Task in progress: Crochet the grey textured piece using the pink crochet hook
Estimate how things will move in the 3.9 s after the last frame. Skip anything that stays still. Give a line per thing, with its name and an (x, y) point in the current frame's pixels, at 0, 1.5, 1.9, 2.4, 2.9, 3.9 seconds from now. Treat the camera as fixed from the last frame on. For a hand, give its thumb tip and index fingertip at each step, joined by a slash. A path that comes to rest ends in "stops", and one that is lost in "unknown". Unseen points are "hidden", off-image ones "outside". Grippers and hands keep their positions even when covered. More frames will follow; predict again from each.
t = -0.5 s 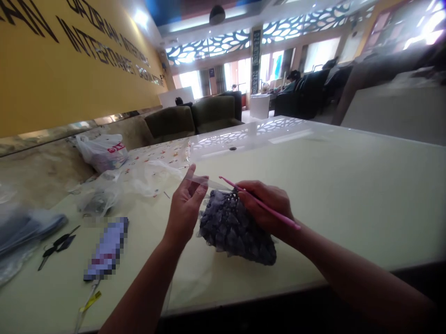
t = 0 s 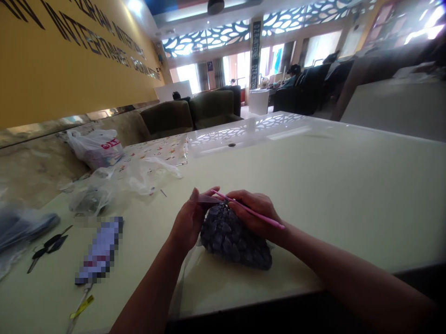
grey textured crochet piece: (234, 237) (236, 251) (235, 256) (233, 254) (235, 251) (228, 248)
pink crochet hook: (249, 210) (243, 213) (243, 220) (252, 223) (249, 231) (250, 221)
left hand: (196, 185)/(219, 189) (222, 224)/(223, 197) (230, 235)/(226, 198) (218, 232)/(221, 231) (216, 225)/(216, 199) (218, 219)/(220, 201)
right hand: (230, 203)/(225, 202) (226, 211)/(219, 211) (227, 222)/(219, 223) (232, 224)/(227, 233) (231, 224)/(228, 232) (229, 218)/(228, 221)

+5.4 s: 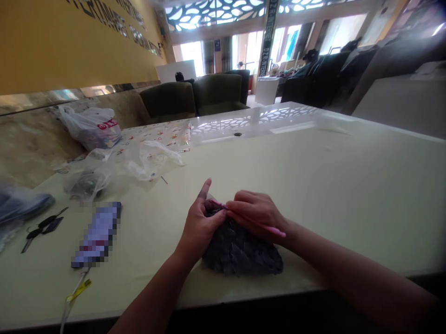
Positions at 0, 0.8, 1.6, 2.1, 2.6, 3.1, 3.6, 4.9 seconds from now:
grey textured crochet piece: (239, 248) (237, 248) (232, 251) (232, 252) (230, 248) (245, 242) (241, 237) (237, 232)
pink crochet hook: (249, 219) (242, 224) (265, 213) (268, 212) (268, 203) (263, 200) (261, 205) hidden
left hand: (229, 209)/(209, 180) (228, 208)/(212, 181) (216, 214)/(216, 182) (218, 214)/(219, 185) (220, 213)/(220, 187) (220, 202)/(230, 198) (226, 217)/(226, 190) (223, 206)/(214, 184)
right hand: (229, 211)/(229, 215) (232, 208)/(231, 215) (240, 211)/(240, 217) (245, 211)/(245, 221) (245, 208)/(245, 216) (240, 196)/(233, 198) (240, 202)/(227, 197) unknown

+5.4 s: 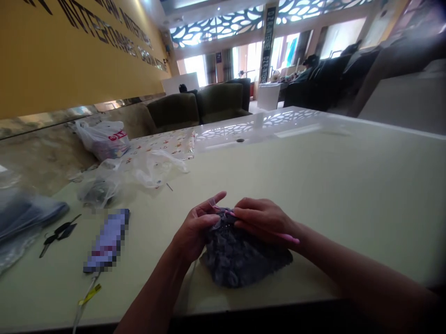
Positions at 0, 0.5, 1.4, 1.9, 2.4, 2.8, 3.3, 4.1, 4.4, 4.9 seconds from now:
grey textured crochet piece: (242, 252) (242, 251) (241, 256) (240, 254) (232, 261) (237, 256) (236, 275) (243, 271) (247, 261) (240, 250)
pink crochet hook: (259, 226) (265, 210) (254, 218) (247, 232) (261, 228) (261, 217) (267, 215) (253, 229) (254, 217) (262, 215)
left hand: (221, 218)/(224, 194) (216, 215)/(220, 195) (225, 213)/(211, 185) (233, 215)/(222, 192) (217, 220)/(219, 190) (223, 219)/(223, 194) (215, 224)/(226, 197) (233, 226)/(234, 201) (229, 217)/(234, 203) (198, 196)/(202, 189)
right hand: (237, 222)/(234, 222) (243, 210)/(246, 219) (235, 216)/(235, 220) (235, 217)/(235, 221) (238, 223)/(236, 227) (242, 215)/(242, 222) (244, 219)/(245, 226) (232, 224)/(234, 226) (235, 210)/(227, 205) (241, 210)/(234, 207)

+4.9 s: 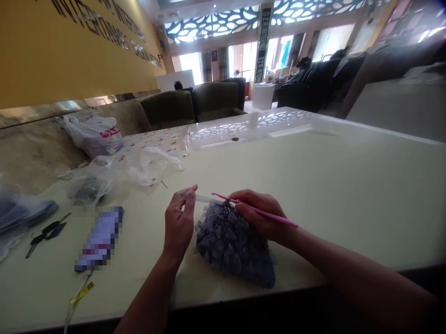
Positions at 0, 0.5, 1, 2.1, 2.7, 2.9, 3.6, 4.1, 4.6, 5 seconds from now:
grey textured crochet piece: (233, 243) (235, 246) (240, 255) (240, 250) (231, 242) (232, 246) (232, 244) (242, 245) (251, 237) (240, 244)
pink crochet hook: (255, 210) (256, 210) (252, 215) (255, 227) (236, 230) (240, 230) (256, 212) (246, 211) (260, 193) (249, 213)
left hand: (194, 192)/(197, 186) (186, 186)/(201, 187) (215, 217)/(221, 193) (217, 222)/(223, 214) (223, 213)/(222, 209) (226, 220)/(227, 204) (218, 219)/(222, 203) (224, 217)/(227, 200) (198, 195)/(203, 187) (212, 201)/(207, 184)
right hand: (235, 205)/(228, 203) (235, 206)/(228, 206) (232, 211)/(224, 211) (237, 222)/(235, 231) (226, 213)/(229, 221) (227, 222)/(227, 224) (238, 215)/(235, 223) (228, 213)/(225, 216) (239, 194)/(237, 199) (228, 214)/(224, 216)

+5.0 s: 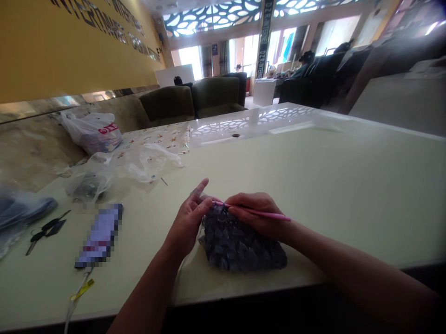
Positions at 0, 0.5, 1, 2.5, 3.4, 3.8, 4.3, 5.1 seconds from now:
grey textured crochet piece: (241, 241) (227, 223) (231, 231) (240, 242) (236, 252) (228, 251) (245, 254) (229, 234)
pink crochet hook: (251, 211) (225, 192) (244, 204) (244, 217) (247, 225) (259, 212) (247, 215) (213, 191)
left hand: (213, 198)/(208, 181) (199, 194)/(189, 176) (212, 200)/(208, 182) (221, 212)/(201, 175) (217, 217)/(213, 182) (205, 214)/(212, 184) (230, 224)/(232, 198) (199, 192)/(201, 201)
right hand: (229, 211)/(225, 213) (244, 185)/(241, 177) (228, 221)/(224, 230) (226, 215)/(222, 211) (230, 218)/(227, 217) (240, 212)/(237, 218) (230, 212)/(225, 213) (234, 199)/(252, 210)

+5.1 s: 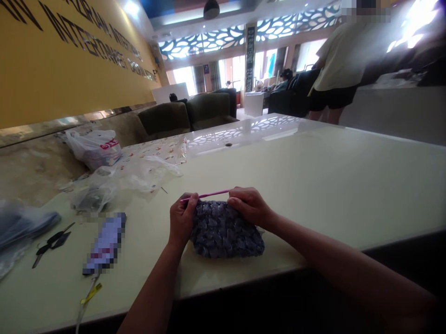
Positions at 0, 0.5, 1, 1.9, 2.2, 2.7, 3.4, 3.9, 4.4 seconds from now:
grey textured crochet piece: (224, 230) (232, 239) (236, 232) (232, 234) (233, 232) (230, 232) (227, 223) (229, 222) (225, 228)
pink crochet hook: (209, 194) (218, 202) (221, 206) (219, 208) (219, 207) (222, 202) (229, 191) (238, 194) (235, 192)
left hand: (197, 195)/(199, 204) (212, 202)/(214, 207) (216, 202)/(219, 210) (213, 204)/(212, 213) (213, 205)/(213, 214) (210, 203)/(213, 211) (211, 185)/(211, 194) (207, 192)/(217, 194) (210, 204)/(213, 188)
right hand: (226, 199)/(243, 208) (222, 204)/(236, 214) (234, 198)/(249, 210) (222, 262)/(219, 230) (218, 257)/(223, 224) (237, 222)/(233, 202) (215, 191)/(214, 198) (224, 189)/(219, 194) (222, 192)/(217, 200)

